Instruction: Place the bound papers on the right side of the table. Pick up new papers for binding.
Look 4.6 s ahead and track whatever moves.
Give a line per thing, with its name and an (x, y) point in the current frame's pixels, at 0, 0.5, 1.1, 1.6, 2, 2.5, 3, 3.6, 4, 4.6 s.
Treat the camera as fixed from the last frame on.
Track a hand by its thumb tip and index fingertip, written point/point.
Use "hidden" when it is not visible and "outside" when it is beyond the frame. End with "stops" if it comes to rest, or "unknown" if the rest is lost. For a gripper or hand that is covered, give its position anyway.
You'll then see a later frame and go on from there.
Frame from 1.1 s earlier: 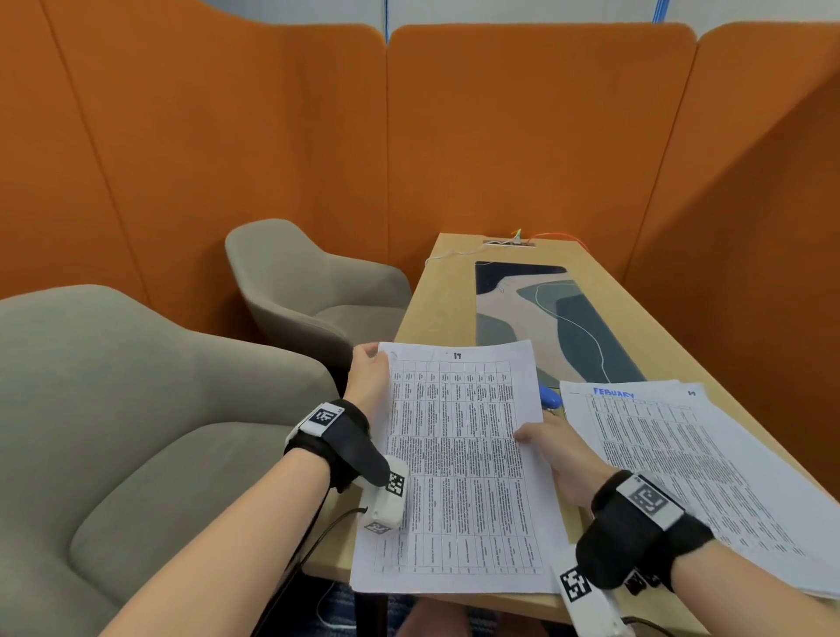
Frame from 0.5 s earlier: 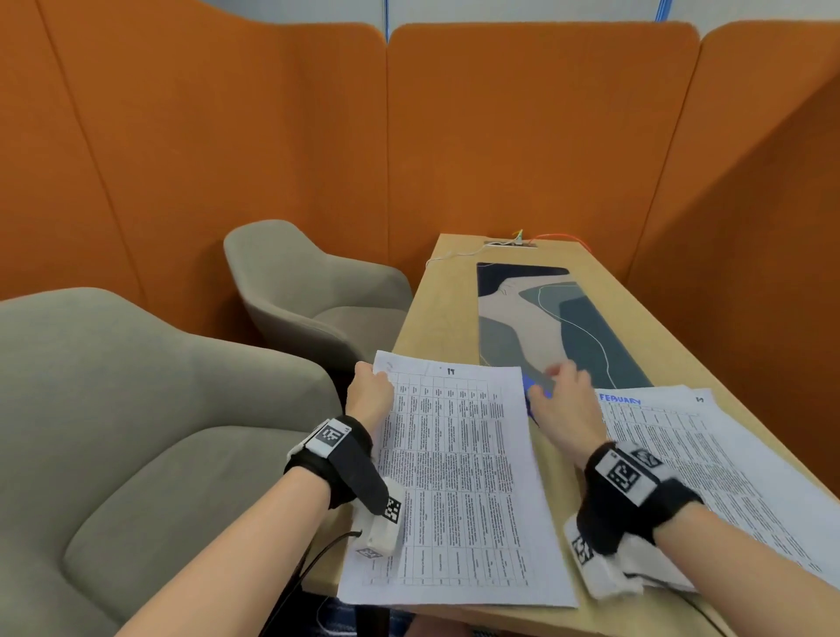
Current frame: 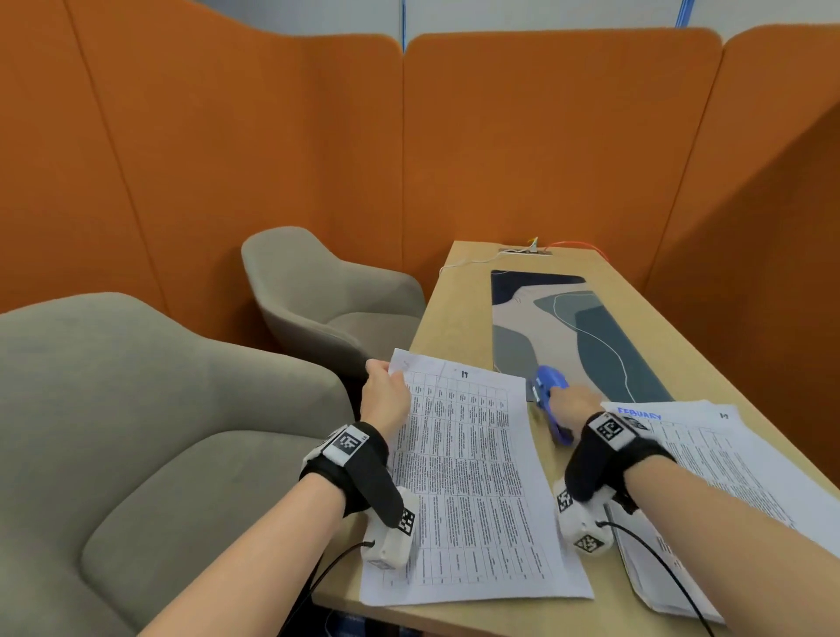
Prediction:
printed paper set with table text: (466, 475) (486, 477) (485, 488) (485, 484) (481, 493) (464, 489) (443, 482) (439, 402) (479, 357) (472, 364)
blue stapler: (551, 401) (506, 296) (510, 293) (475, 359) (465, 365) (532, 350) (557, 412) (579, 447) stops
left hand: (393, 366)/(392, 368) (427, 354)/(425, 359) (429, 348)/(429, 348) (436, 350)/(445, 360) (431, 349)/(439, 361) (405, 350)/(411, 355) (404, 346)/(413, 341) (394, 255)/(406, 261) (412, 258)/(416, 248) (404, 266)/(401, 241)
right hand: (558, 391)/(568, 398) (483, 297)/(500, 290) (499, 257)/(499, 268) (446, 326)/(454, 345) (439, 333)/(446, 349) (515, 323)/(514, 338) (556, 425)/(567, 397) (502, 336)/(499, 335) (523, 316)/(522, 293) (526, 311)/(521, 306)

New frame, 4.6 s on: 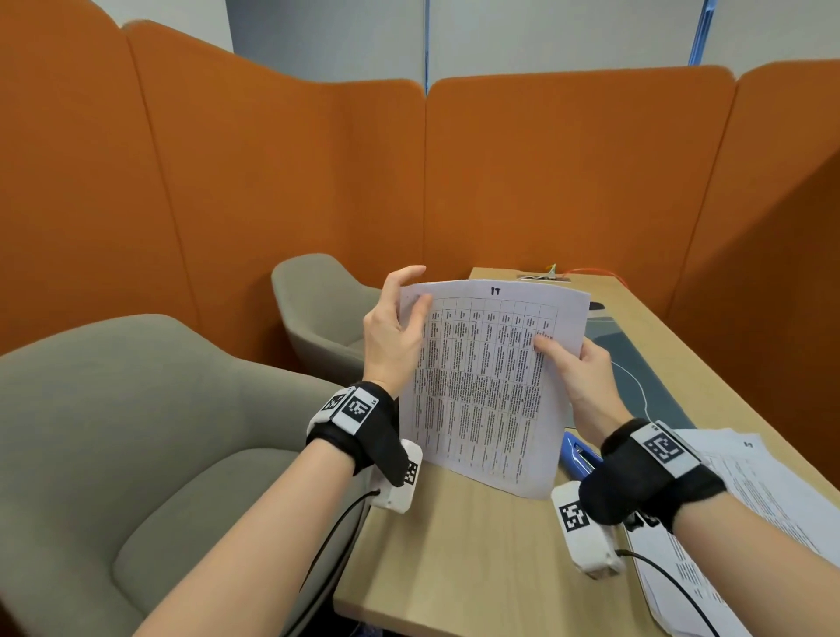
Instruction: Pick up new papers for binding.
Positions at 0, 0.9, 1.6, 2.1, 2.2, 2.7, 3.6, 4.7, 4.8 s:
printed paper set with table text: (488, 385) (496, 398) (498, 481) (472, 482) (471, 478) (488, 484) (503, 506) (497, 483) (482, 467)
blue stapler: (579, 457) (579, 457) (579, 457) (572, 464) (575, 465) (539, 343) (465, 315) (522, 311) (553, 345)
left hand: (426, 292)/(424, 270) (406, 278)/(408, 256) (418, 378)/(432, 391) (408, 384)/(415, 398) (407, 383)/(414, 397) (436, 374)/(437, 395) (455, 361)/(455, 382) (442, 378)/(443, 391) (427, 366)/(429, 381)
right hand: (540, 335)/(535, 331) (544, 333)/(542, 325) (541, 412)/(537, 407) (561, 456)/(579, 443) (566, 450)/(588, 437) (555, 316)/(547, 327) (476, 271)/(476, 300) (543, 267)/(531, 292) (553, 303)/(556, 326)

